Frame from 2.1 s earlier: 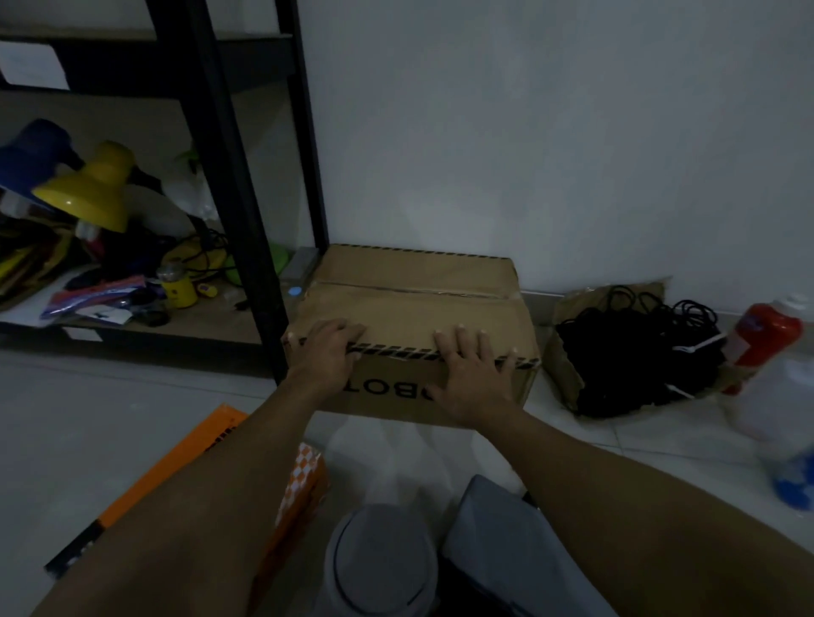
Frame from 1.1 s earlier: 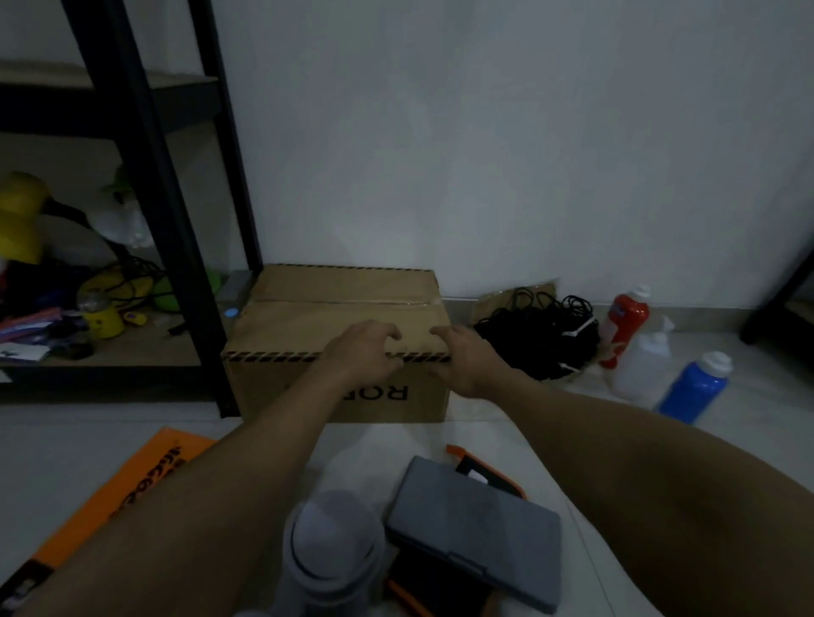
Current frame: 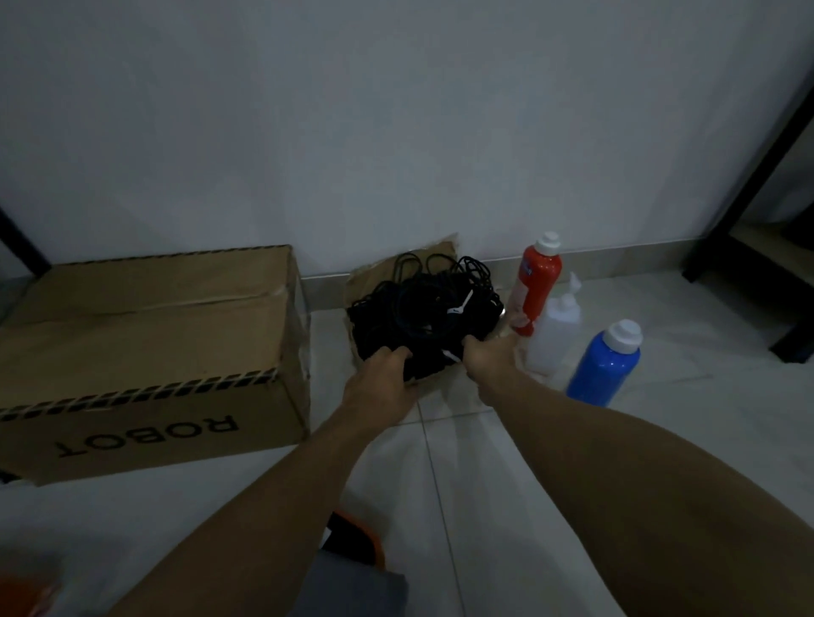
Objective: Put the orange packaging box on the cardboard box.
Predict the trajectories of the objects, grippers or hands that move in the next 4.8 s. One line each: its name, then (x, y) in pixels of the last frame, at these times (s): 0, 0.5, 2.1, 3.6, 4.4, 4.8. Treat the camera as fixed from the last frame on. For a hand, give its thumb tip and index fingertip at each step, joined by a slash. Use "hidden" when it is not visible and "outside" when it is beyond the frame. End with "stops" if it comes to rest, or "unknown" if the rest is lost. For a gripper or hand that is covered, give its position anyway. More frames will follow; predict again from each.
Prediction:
open cardboard box of black cables: (422, 315) (417, 314) (369, 297) stops
orange packaging box: (23, 598) (23, 598) (23, 598) (23, 598) (20, 600) outside
left hand: (424, 388)/(409, 362) (390, 376)/(381, 384) (337, 343)/(325, 325) outside outside outside
right hand: (463, 340)/(494, 333) (441, 349)/(447, 336) (362, 324)/(389, 324) outside outside outside

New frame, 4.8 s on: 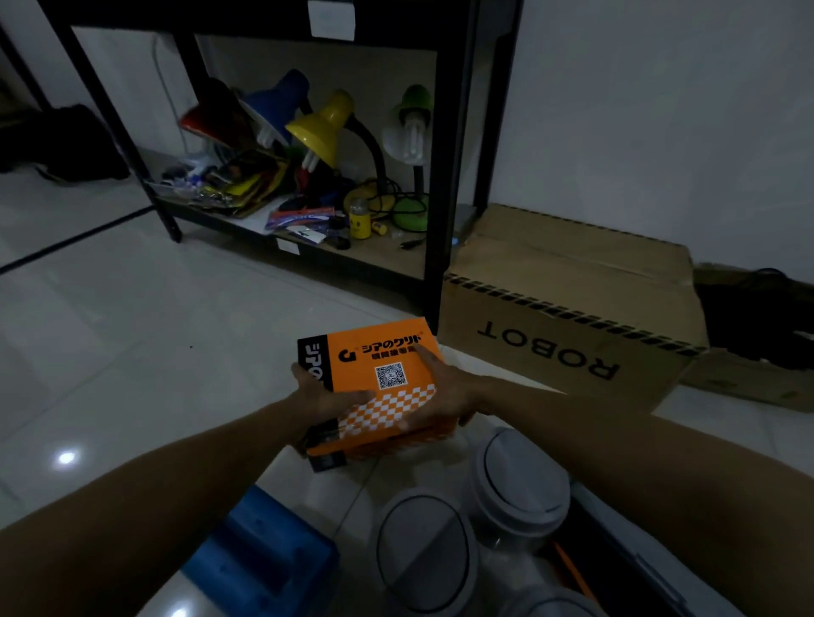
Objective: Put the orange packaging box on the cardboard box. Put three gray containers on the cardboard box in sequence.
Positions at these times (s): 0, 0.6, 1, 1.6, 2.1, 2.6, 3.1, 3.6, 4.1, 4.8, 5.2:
orange packaging box: (375, 388) (393, 383) (398, 333) (494, 287) (554, 276) (573, 259) (563, 236) (569, 202) (563, 199) (597, 208) (597, 208)
left hand: (372, 394)/(296, 365) (392, 385)/(329, 373) (390, 329)/(326, 299) (496, 278)/(456, 253) (558, 261)/(522, 232) (585, 299)/(574, 244) (529, 312)/(541, 243) (537, 268)/(542, 207) (528, 260)/(539, 198) (533, 383)/(540, 338) (525, 529)/(531, 406)
right hand: (398, 423)/(416, 341) (438, 409)/(447, 328) (444, 373)/(465, 284) (553, 333)/(577, 244) (601, 311)/(635, 242) (577, 318)/(590, 241) (545, 303)/(555, 239) (538, 256)/(552, 205) (536, 247)/(544, 196) (533, 364)/(516, 329) (558, 537)/(514, 427)

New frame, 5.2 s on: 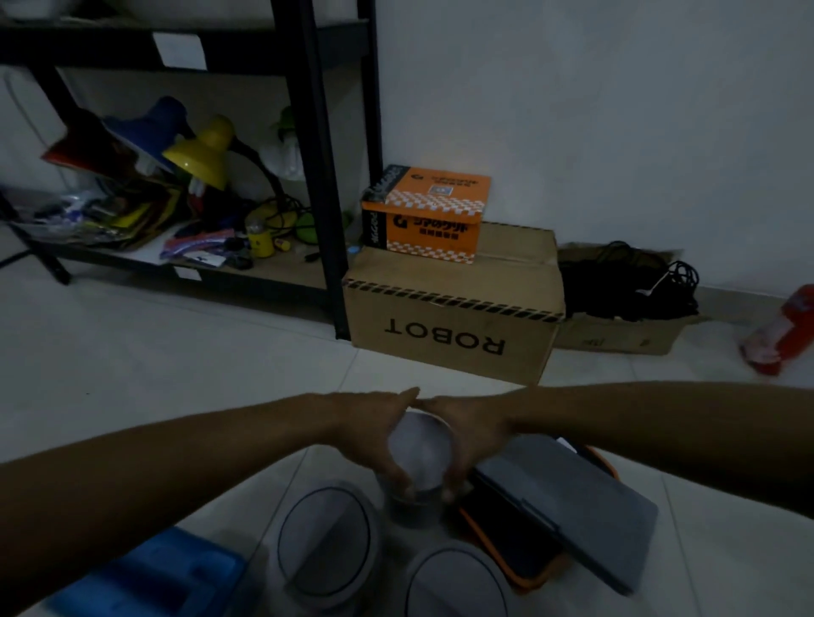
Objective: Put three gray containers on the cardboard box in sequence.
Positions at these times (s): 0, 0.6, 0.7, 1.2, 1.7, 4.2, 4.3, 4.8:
gray swing-lid container: (418, 461) (396, 396) (390, 367) (386, 231) (376, 231) stops
gray swing-lid container: (327, 545) (327, 545) (327, 545) (327, 545) (327, 545) (347, 480) (347, 466) (340, 456)
left hand: (408, 495)/(418, 388) (387, 430)/(404, 351) (387, 402)/(402, 326) (376, 238)/(366, 190) (365, 240)/(352, 203) (333, 519)/(344, 398) (337, 498)/(342, 389) (332, 504)/(325, 386)
right hand: (443, 496)/(411, 410) (407, 420)/(386, 341) (400, 395)/(383, 315) (375, 248)/(405, 194) (357, 232)/(391, 202) (359, 464)/(351, 424) (353, 445)/(352, 411) (339, 502)/(342, 380)

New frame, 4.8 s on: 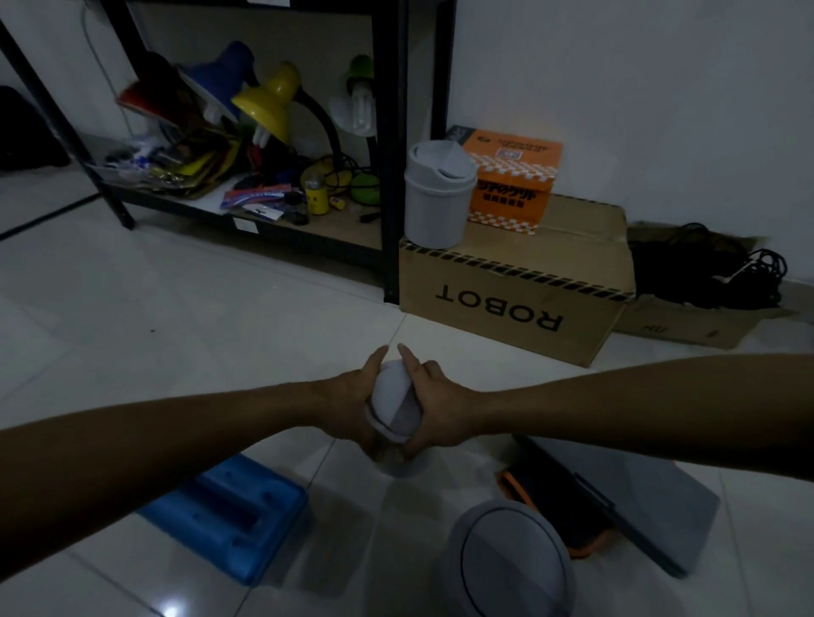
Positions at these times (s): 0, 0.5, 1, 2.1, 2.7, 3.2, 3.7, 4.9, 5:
gray swing-lid container: (397, 410) (426, 334) (489, 234) (508, 206) (511, 208) (514, 200) stops
gray swing-lid container: (510, 562) (510, 562) (510, 562) (510, 562) (510, 562) (510, 562) (507, 549) (451, 379) (452, 376)
left hand: (388, 453)/(383, 342) (424, 367)/(423, 273) (502, 245)/(482, 174) (521, 239)/(496, 186) (525, 275)/(510, 230) (525, 551)/(541, 453) (487, 581)/(549, 485) (468, 396)/(433, 330) (466, 392)/(435, 326)
right hand: (395, 453)/(402, 337) (428, 360)/(428, 265) (493, 254)/(507, 170) (516, 207)/(528, 169) (514, 214)/(533, 165) (505, 410)/(484, 358) (502, 419)/(474, 372) (445, 424)/(461, 322) (448, 417)/(463, 322)

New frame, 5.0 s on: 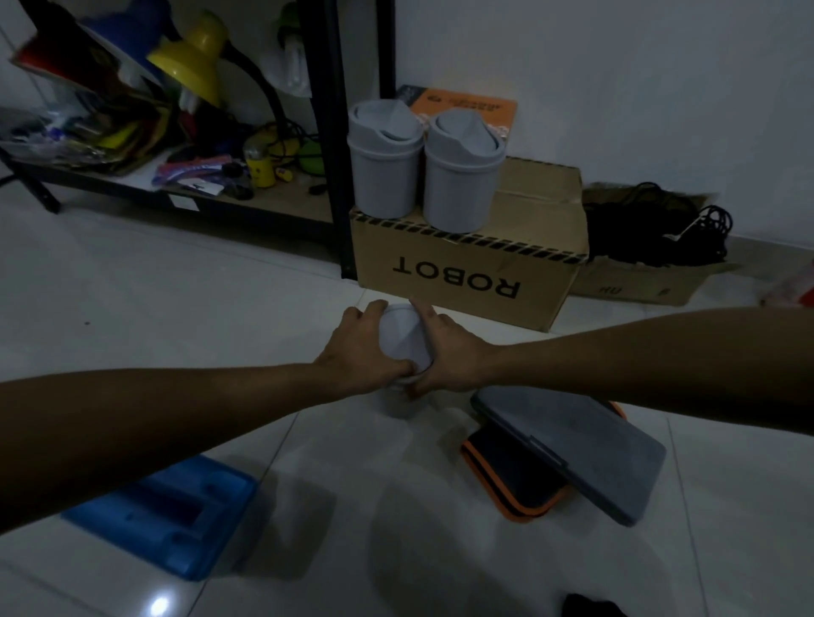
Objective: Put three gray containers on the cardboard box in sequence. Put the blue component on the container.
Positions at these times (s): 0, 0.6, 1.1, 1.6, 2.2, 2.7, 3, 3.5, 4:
gray swing-lid container: (404, 350) (465, 248) (567, 185) (555, 179) (549, 181) stops
left hand: (419, 365)/(387, 300) (477, 237)/(438, 185) (562, 146)/(543, 119) (553, 163)/(531, 129) (543, 174)/(540, 133) (521, 181)/(521, 132) (489, 197)/(483, 146) (437, 303)/(437, 264) (222, 455)/(240, 402)
right hand: (402, 392)/(416, 293) (468, 277)/(482, 178) (575, 210)/(586, 111) (569, 188)/(585, 126) (566, 181)/(573, 143) (538, 186)/(545, 123) (531, 187)/(543, 121) (428, 294)/(415, 236) (238, 480)/(227, 372)

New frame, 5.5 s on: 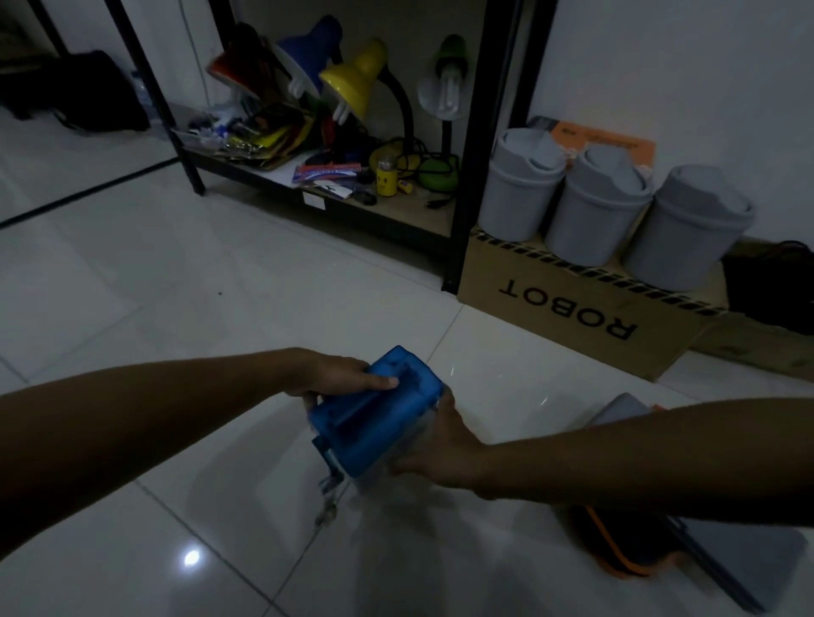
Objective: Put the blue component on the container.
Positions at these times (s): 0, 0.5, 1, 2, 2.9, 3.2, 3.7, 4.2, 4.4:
blue-topped plastic component with crank: (376, 413) (403, 387) (442, 297) outside outside (798, 78) (739, 124) (704, 154) (695, 159)
left hand: (405, 377)/(378, 387) (430, 343)/(405, 357) (465, 254)/(438, 272) outside outside outside/(784, 57) (753, 114)/(721, 112) (711, 151)/(700, 148) (703, 153)/(680, 153)

